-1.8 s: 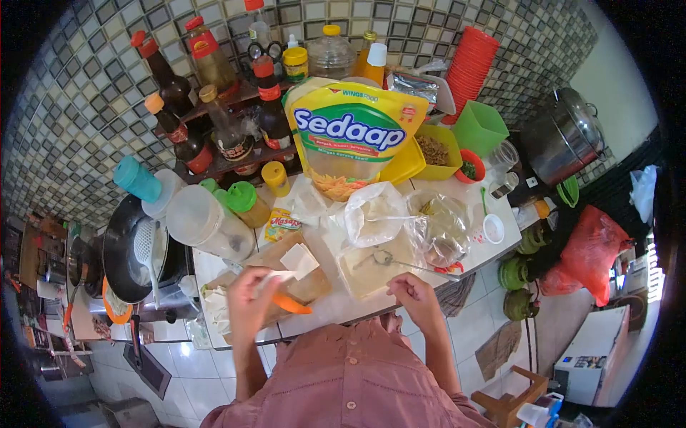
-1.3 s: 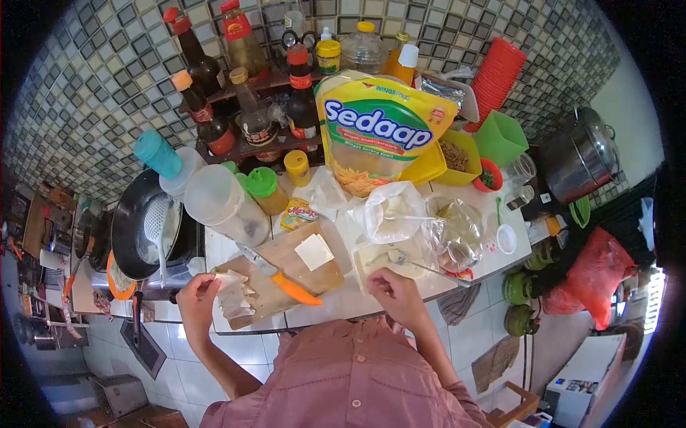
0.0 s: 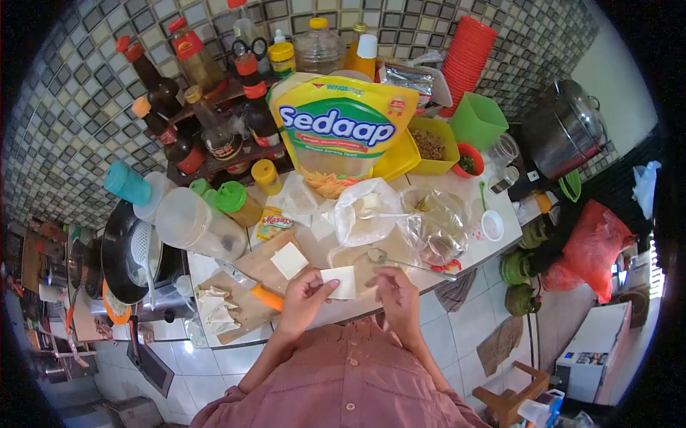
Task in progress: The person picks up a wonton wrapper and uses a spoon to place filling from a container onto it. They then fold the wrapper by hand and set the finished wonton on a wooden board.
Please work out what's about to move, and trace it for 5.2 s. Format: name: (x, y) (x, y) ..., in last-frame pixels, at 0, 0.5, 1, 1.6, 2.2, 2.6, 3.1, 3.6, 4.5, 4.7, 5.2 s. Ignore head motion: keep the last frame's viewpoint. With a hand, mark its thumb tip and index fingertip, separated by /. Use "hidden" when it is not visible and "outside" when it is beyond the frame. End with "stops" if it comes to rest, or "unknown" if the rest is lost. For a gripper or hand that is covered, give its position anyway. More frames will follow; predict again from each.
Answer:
pale wonton wrapper: (338, 282) (314, 265) (307, 268) (308, 265) (335, 273) (353, 277) (354, 279) (353, 276) (351, 270) (352, 274) (352, 282)
long metal fork: (413, 266) (412, 266) (424, 268) (402, 275) (413, 269) (408, 279) (417, 299) (419, 298) (409, 264) (403, 263) (403, 263)
left hand: (335, 284)/(335, 278) (309, 269)/(310, 255) (301, 273)/(300, 257) (299, 272)/(304, 261) (327, 277)/(334, 272) (342, 285)/(349, 278) (342, 286)/(350, 276) (341, 285)/(350, 277) (336, 278)/(346, 272) (329, 270)/(342, 267) (331, 275)/(345, 262)
right hand: (378, 282)/(374, 280) (442, 275)/(434, 276) (449, 275)/(440, 272) (436, 273)/(429, 274) (462, 274)/(453, 272) (464, 277)/(451, 278) (459, 320)/(448, 310) (467, 326)/(454, 312) (438, 274)/(448, 267) (406, 289)/(416, 276) (368, 295)/(370, 293)

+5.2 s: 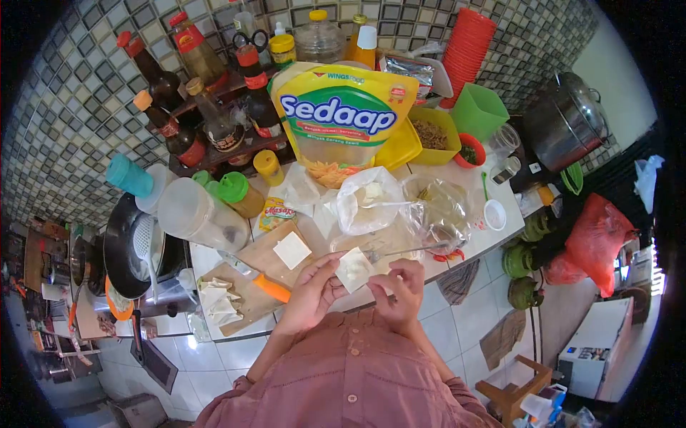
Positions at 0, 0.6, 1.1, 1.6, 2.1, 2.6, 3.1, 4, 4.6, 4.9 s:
pale wonton wrapper: (355, 270) (355, 266) (356, 265) (357, 265) (357, 265) (354, 268) (355, 270) (362, 286) stops
left hand: (334, 263)/(347, 250) (358, 281)/(355, 252) (352, 269)/(351, 253) (351, 268)/(352, 252) (354, 272)/(352, 255) (353, 275)/(354, 264) (354, 277)/(355, 268) (348, 288)/(345, 277) (347, 291)/(345, 281) (348, 291)/(348, 283)
right hand: (372, 283)/(373, 280) (376, 275)/(381, 270) (374, 269)/(373, 264) (371, 270)/(371, 267) (367, 271)/(367, 268) (365, 274)/(365, 271) (366, 277)/(368, 273) (365, 289)/(369, 279) (364, 293)/(362, 278) (362, 295)/(359, 279)

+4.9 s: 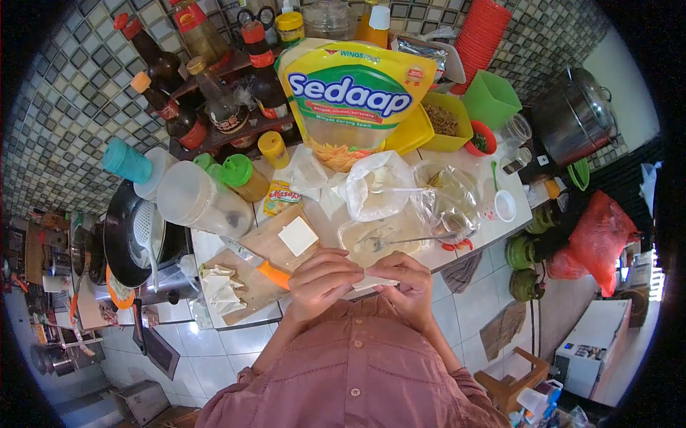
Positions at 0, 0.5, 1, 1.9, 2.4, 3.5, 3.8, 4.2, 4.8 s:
pale wonton wrapper: (373, 281) (379, 256) (379, 250) (374, 246) (376, 245) (361, 258) (306, 254) (224, 281) (217, 283)
left hand: (358, 282)/(359, 273) (370, 274)/(364, 259) (359, 267)/(359, 254) (356, 259)/(350, 241) (352, 258)/(342, 239) (344, 258)/(344, 253) (294, 260)/(293, 254) (214, 281)/(213, 278) (257, 254)/(245, 243)
right hand: (373, 286)/(370, 269) (384, 259)/(382, 266) (385, 254)/(379, 259) (383, 251)/(374, 255) (386, 249)/(378, 255) (365, 263)/(361, 262) (367, 261)/(365, 257) (361, 261)/(358, 256) (385, 253)/(381, 247)

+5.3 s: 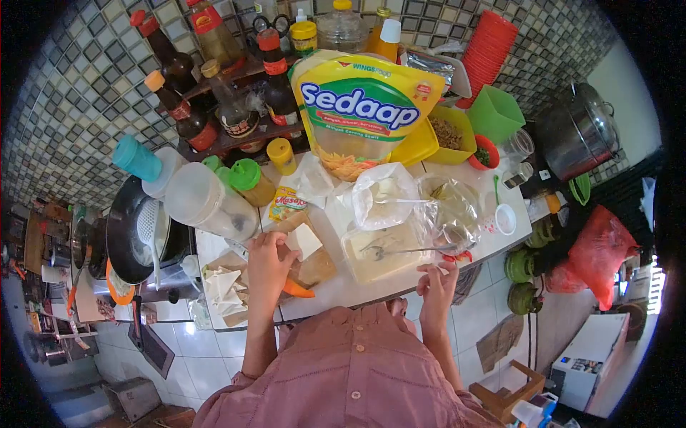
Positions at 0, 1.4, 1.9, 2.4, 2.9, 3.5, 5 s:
pale square wonton wrapper: (303, 242) (307, 242) (305, 240) (297, 235) (285, 238) (273, 243) (275, 242)
long metal fork: (413, 249) (431, 251) (432, 246) (432, 250) (425, 249) (412, 234) (412, 234)
left hand: (296, 254)/(283, 240) (302, 255)/(296, 238) (299, 251)/(293, 235) (289, 237)/(292, 234) (280, 239)/(280, 229) (270, 247)/(268, 237) (267, 243)/(267, 234)
right hand: (432, 266)/(433, 262) (439, 266)/(442, 261) (450, 257)/(450, 256) (465, 259)/(459, 256) (463, 252)/(475, 249) (448, 227)/(480, 218) (431, 218)/(418, 221)

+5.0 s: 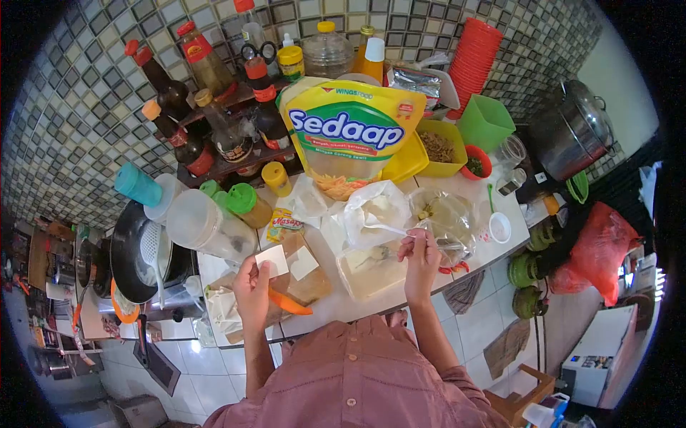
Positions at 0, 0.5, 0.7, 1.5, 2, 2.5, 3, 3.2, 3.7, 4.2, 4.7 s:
white plastic spoon: (390, 228) (411, 237) (406, 265) (390, 221) (388, 228) (389, 218) (389, 225) (397, 221) (398, 274) (386, 230) (386, 230)
left hand: (265, 264)/(264, 255) (264, 265)/(264, 256) (265, 264)/(265, 256) (260, 265)/(261, 258) (261, 264)/(262, 257) (264, 262)/(266, 255) (259, 265)/(261, 259) (261, 265)/(263, 260) (274, 267)/(272, 258) (272, 263)/(262, 251) (361, 319)/(358, 317)
right hand: (421, 233)/(409, 236) (454, 254)/(440, 254) (443, 286)/(433, 286) (410, 234)/(405, 231) (415, 229)/(403, 233) (412, 230)/(407, 229) (418, 228)/(406, 230) (435, 233)/(423, 234) (419, 298)/(418, 293) (429, 242)/(440, 233) (446, 245)/(438, 247)

